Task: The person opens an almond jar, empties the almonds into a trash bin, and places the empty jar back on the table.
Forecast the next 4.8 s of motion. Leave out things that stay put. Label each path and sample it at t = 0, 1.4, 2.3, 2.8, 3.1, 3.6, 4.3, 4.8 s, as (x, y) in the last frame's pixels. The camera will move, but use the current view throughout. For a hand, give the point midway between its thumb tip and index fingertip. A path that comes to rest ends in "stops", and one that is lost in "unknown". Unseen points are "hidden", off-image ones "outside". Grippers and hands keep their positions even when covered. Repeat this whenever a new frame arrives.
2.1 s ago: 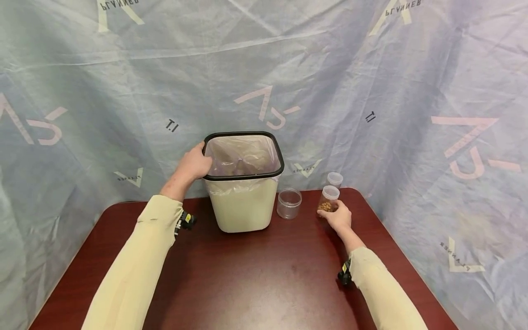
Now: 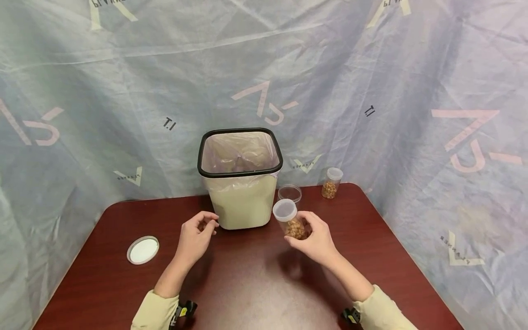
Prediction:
tall clear almond jar: (290, 222) (259, 250) (260, 245) (257, 245) (255, 247) stops
small translucent jar lid: (285, 210) (239, 249) (238, 245) (235, 245) (232, 248) (230, 248) (232, 246) (233, 251)
left hand: (217, 220) (244, 251) (242, 249) (237, 248) (232, 248) (228, 249) (230, 247) (232, 252)
right hand: (290, 229) (262, 252) (264, 248) (261, 248) stops

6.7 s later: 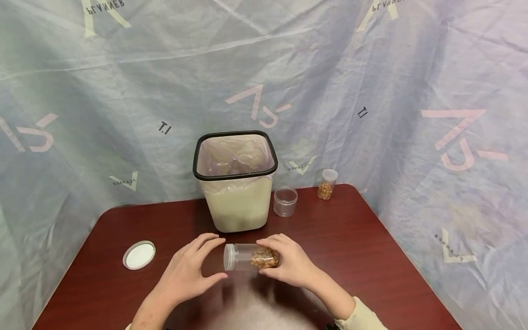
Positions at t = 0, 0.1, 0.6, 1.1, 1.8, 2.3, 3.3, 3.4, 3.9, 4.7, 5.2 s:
tall clear almond jar: (252, 257) (252, 257) (250, 260) (258, 258) (259, 258) (259, 259) (262, 255) (262, 256) (264, 251) (266, 250) (270, 247)
small translucent jar lid: (229, 257) (228, 257) (224, 261) (213, 254) (197, 254) (182, 251) (128, 260) (123, 263) (120, 280) (129, 275) (131, 275)
left hand: (226, 259) (227, 259) (229, 262) (217, 257) (199, 256) (185, 252) (132, 259) (128, 263) (122, 281) (132, 275) (131, 260)
right hand: (258, 259) (257, 259) (255, 261) (263, 260) (264, 261) (265, 262) (267, 259) (267, 258) (269, 254) (271, 253) (275, 250)

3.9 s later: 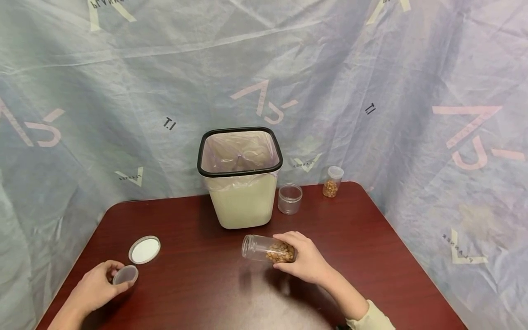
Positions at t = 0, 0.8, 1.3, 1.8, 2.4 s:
tall clear almond jar: (268, 249) (270, 248) (275, 245) (281, 237) (288, 227)
small translucent jar lid: (125, 276) (135, 271) stops
left hand: (128, 276) (137, 270) (136, 256) (153, 201) (191, 151)
right hand: (273, 253) (275, 251) (280, 248) (286, 239) (293, 230)

